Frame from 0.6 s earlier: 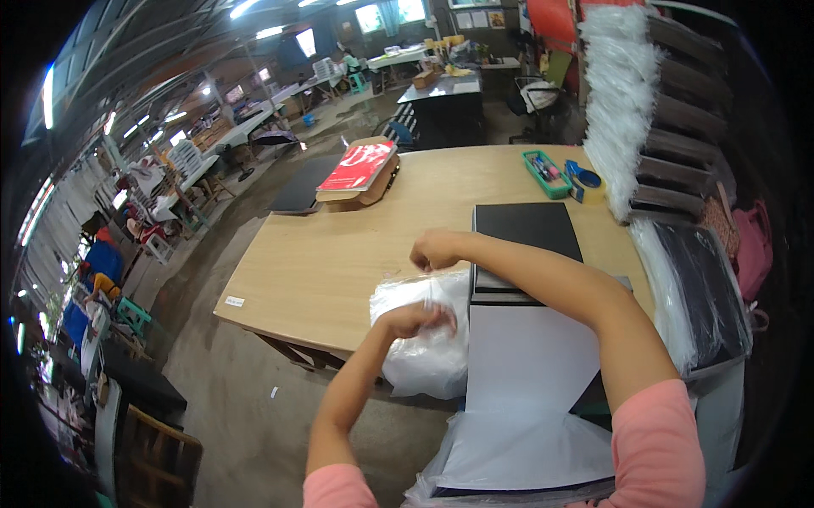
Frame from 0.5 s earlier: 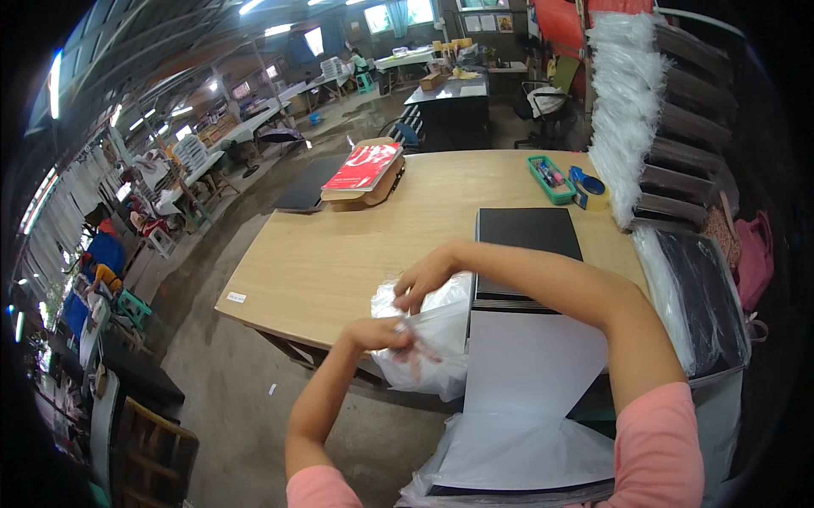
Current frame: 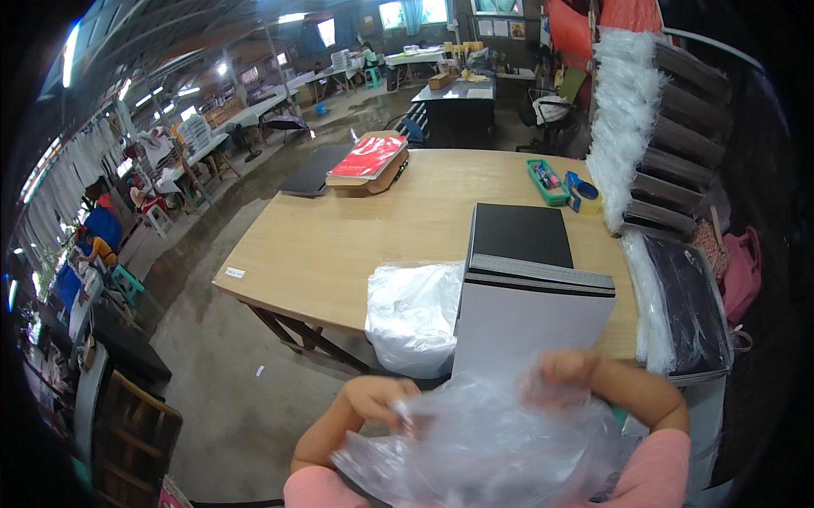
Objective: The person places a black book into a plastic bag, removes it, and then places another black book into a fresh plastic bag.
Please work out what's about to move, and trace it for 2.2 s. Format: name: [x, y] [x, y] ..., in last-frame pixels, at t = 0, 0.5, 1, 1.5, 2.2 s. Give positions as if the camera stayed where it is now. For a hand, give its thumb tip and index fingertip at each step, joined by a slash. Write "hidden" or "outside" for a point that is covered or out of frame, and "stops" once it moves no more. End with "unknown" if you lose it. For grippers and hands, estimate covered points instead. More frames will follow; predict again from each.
clear plastic bag: [483, 442] [517, 428] [531, 331] [529, 375] [514, 445]
black book with a white side: [529, 335] [529, 335] [529, 335] [529, 388] [518, 444]
left hand: [377, 433]/[407, 434] [405, 386]/[443, 397] [460, 314]/[461, 282] [463, 352]/[471, 358] [417, 351]/[414, 342]
right hand: [544, 391]/[548, 404] [581, 434]/[552, 445] [609, 331]/[609, 321] [611, 376]/[609, 381] [557, 408]/[557, 410]

